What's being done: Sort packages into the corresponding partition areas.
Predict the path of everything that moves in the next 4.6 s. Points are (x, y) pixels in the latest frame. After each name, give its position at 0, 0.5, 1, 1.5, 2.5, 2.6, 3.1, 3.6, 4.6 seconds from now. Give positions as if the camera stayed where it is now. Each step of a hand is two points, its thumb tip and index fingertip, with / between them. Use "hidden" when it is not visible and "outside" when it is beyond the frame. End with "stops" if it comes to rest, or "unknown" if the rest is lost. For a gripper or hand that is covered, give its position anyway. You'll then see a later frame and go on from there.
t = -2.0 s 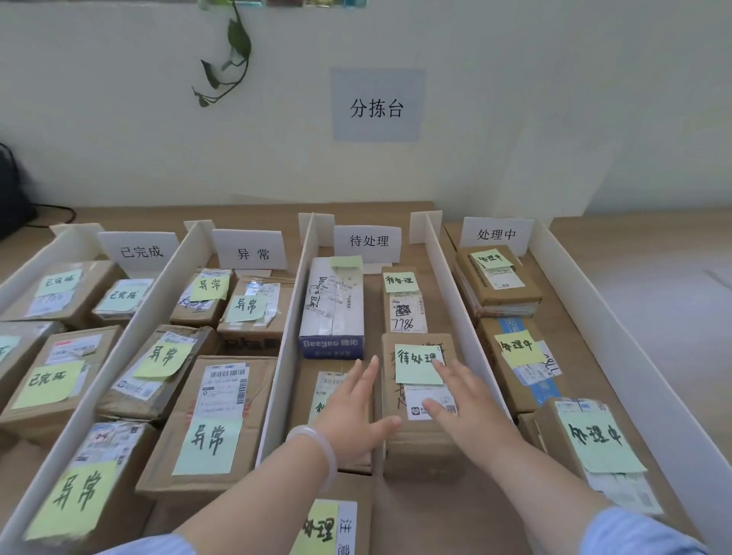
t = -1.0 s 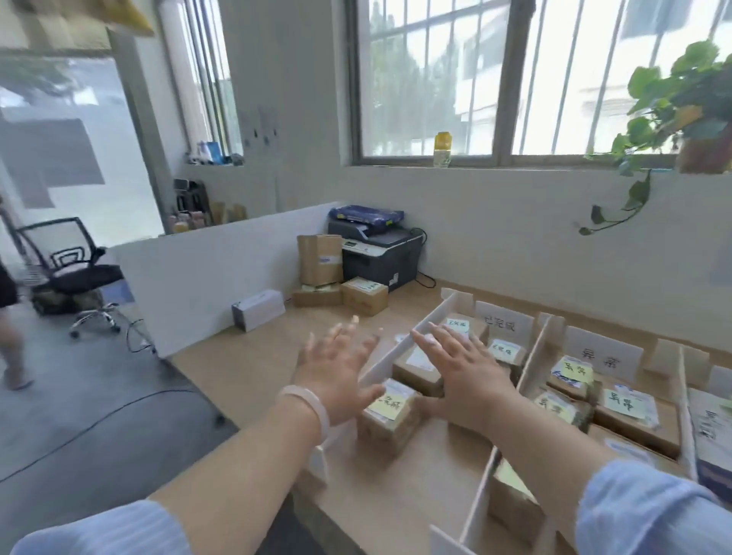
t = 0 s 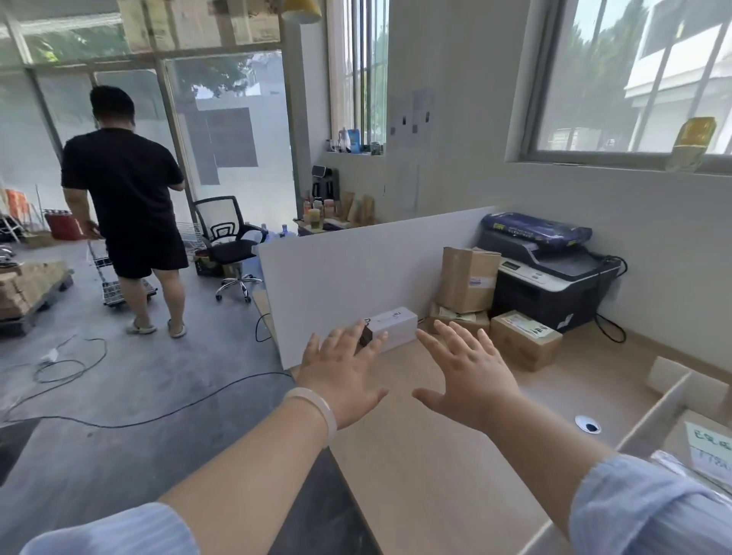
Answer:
white YUANMU box: (390, 328) (390, 328) (390, 328) (390, 328) (404, 331) (416, 333) (434, 332) (445, 330) (453, 337)
left hand: (387, 378)/(381, 323) (347, 335)/(350, 303) (356, 320)/(363, 296) (372, 318)/(377, 299) (398, 324)/(406, 312) (405, 319)/(412, 307) (421, 317)/(433, 307) (429, 312)/(437, 306) (442, 320)/(449, 313)
right hand: (409, 384)/(418, 321) (377, 340)/(395, 304) (366, 328)/(383, 303) (384, 322)/(402, 300) (401, 331)/(420, 324) (413, 327)/(431, 331) (428, 322)/(444, 319) (447, 327)/(461, 328) (446, 320)/(464, 316)

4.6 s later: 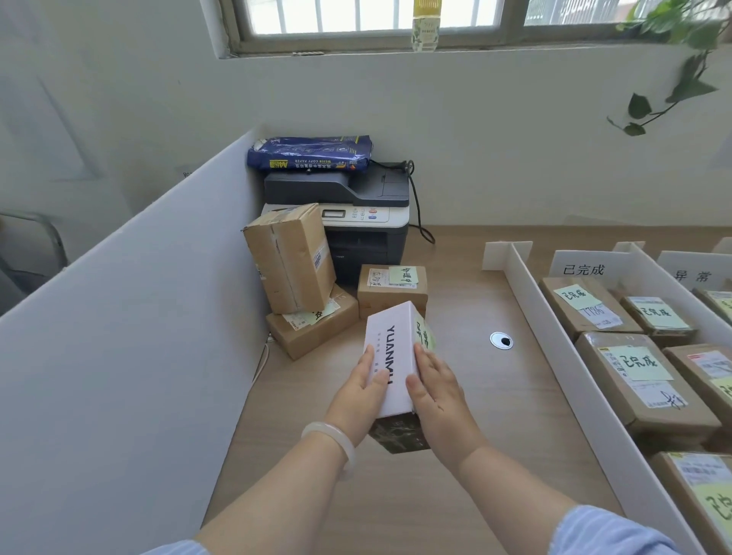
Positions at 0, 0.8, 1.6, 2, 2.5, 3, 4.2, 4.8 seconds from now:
white YUANMU box: (397, 372) (487, 379) outside outside outside outside outside outside
left hand: (393, 371)/(374, 345) (477, 390)/(447, 341) outside outside outside outside outside outside
right hand: (411, 372)/(416, 342) (504, 373)/(518, 333) outside outside outside outside outside outside

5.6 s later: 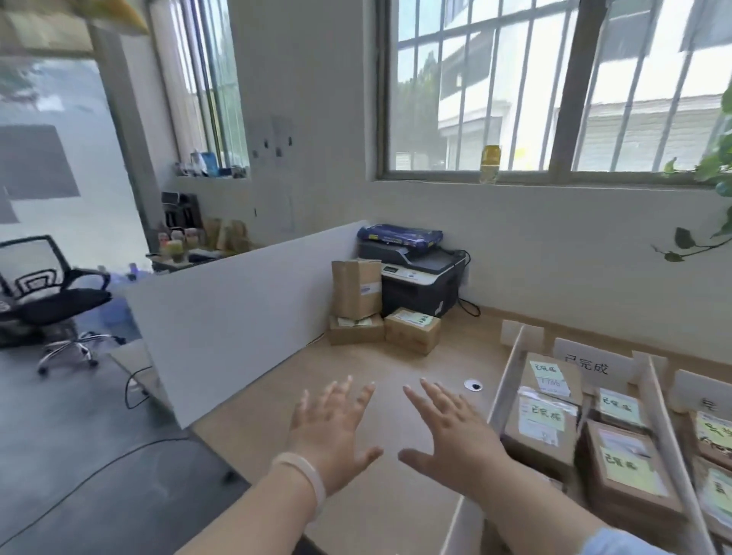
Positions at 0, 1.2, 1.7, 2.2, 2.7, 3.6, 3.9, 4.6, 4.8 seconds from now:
large brown cardboard box with 已完成 note: (357, 288) (357, 288) (357, 288) (355, 288) (363, 287) (385, 331) (397, 343) (390, 355) (393, 351)
left hand: (378, 438)/(368, 375) (338, 324)/(337, 302) (339, 275)/(335, 262) (347, 260)/(338, 255) (354, 272)/(344, 261) (367, 330)/(361, 301) (379, 340)/(369, 294) (381, 311)/(373, 306) (380, 317)/(374, 309)
right hand: (393, 444)/(401, 376) (355, 325)/(372, 302) (349, 293)/(361, 276) (353, 263)/(370, 264) (362, 271)/(372, 271) (362, 335)/(395, 311) (378, 341)/(416, 319) (395, 323)/(406, 320) (399, 320)/(399, 323)

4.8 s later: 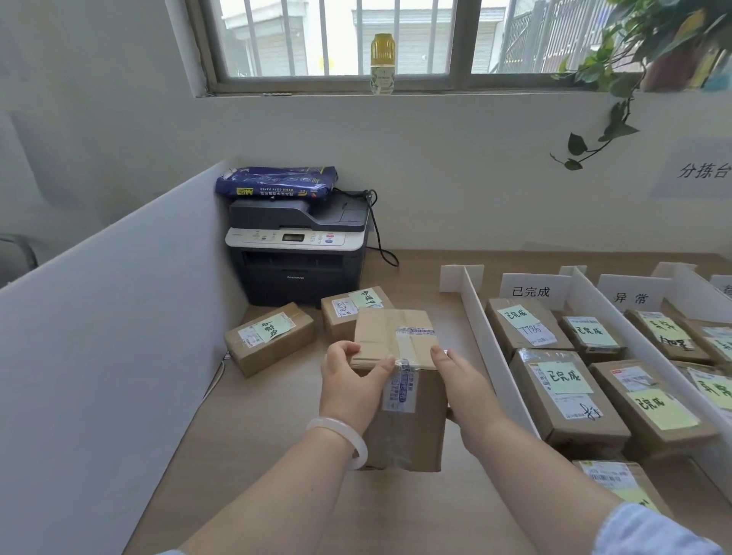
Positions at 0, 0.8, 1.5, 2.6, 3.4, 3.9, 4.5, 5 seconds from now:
large brown cardboard box with 已完成 note: (398, 387) (400, 352) (403, 350) (385, 345) (385, 346) (403, 343) (396, 349) (415, 358)
left hand: (390, 357)/(363, 341) (406, 359)/(357, 337) (375, 363)/(375, 325) (406, 354)/(337, 332) (399, 350)/(338, 332) (378, 348)/(361, 311) (419, 355)/(353, 321) (413, 357)/(367, 324)
right hand: (425, 352)/(418, 353) (403, 393)/(402, 337) (422, 370)/(457, 334) (411, 361)/(406, 329) (430, 355)/(447, 336) (422, 360)/(450, 325) (405, 364)/(400, 329) (465, 365)/(480, 338)

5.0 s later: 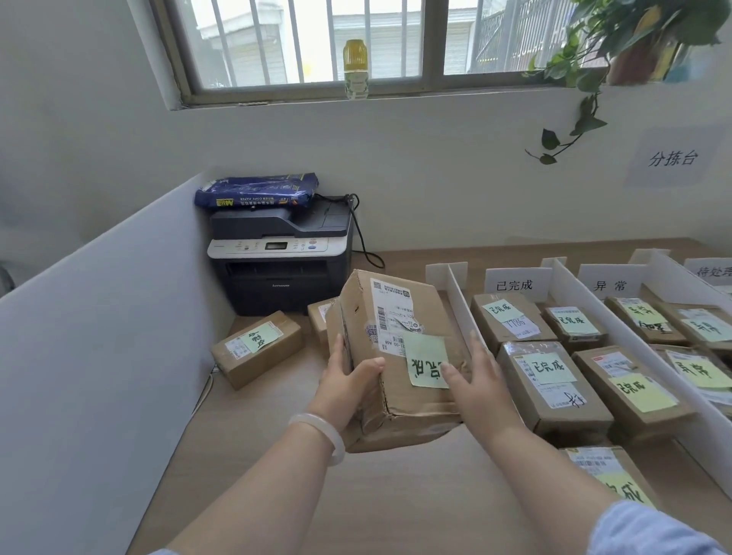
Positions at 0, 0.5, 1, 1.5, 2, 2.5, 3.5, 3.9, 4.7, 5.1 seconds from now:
large brown cardboard box with 已完成 note: (399, 358) (469, 358) (462, 380) (425, 325) (436, 358) (455, 363) (555, 379) (611, 425) outside (714, 488)
left hand: (393, 358)/(349, 328) (453, 365)/(427, 331) (448, 354)/(389, 329) (409, 331)/(361, 339) (421, 356)/(357, 323) (440, 380)/(380, 354) (583, 419)/(549, 345) (660, 488)/(628, 382) outside outside
right hand: (445, 362)/(459, 335) (535, 366)/(546, 342) (547, 374)/(545, 342) (474, 367)/(490, 343) (503, 356)/(525, 338) (510, 361)/(567, 315) (636, 402)/(662, 327) (712, 473)/(727, 380) outside outside

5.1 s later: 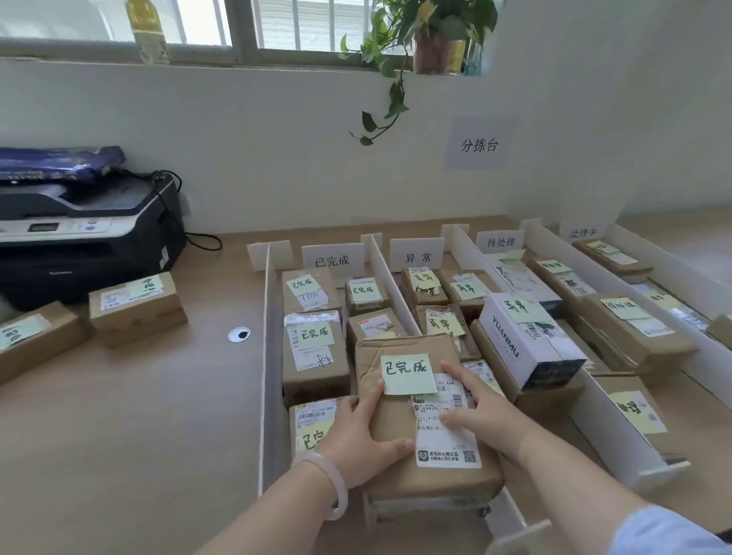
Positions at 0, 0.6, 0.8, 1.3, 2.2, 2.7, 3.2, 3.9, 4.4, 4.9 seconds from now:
large brown cardboard box with 已完成 note: (423, 420) (406, 429) (403, 446) (402, 413) stops
small brown cardboard box with 处理中 note: (137, 308) (137, 308) (137, 308) (137, 308) (137, 308) (137, 308) (141, 303) (126, 306) (130, 294) (248, 328)
left hand: (414, 438)/(381, 376) (407, 439)/(373, 382) (406, 441)/(372, 381) (302, 420)/(279, 352) outside (71, 314)/(69, 283) (128, 295)/(131, 270) (113, 318)/(103, 281) (106, 326)/(86, 265) (223, 379)/(223, 290)
right hand: (440, 416)/(438, 362) (419, 431)/(423, 367) (419, 427)/(422, 361) (344, 418)/(342, 342) (79, 396)/(123, 339) (99, 320)/(139, 291) (132, 302)/(182, 294) (115, 301)/(161, 271) (137, 288)/(174, 243) (273, 320)/(281, 279)

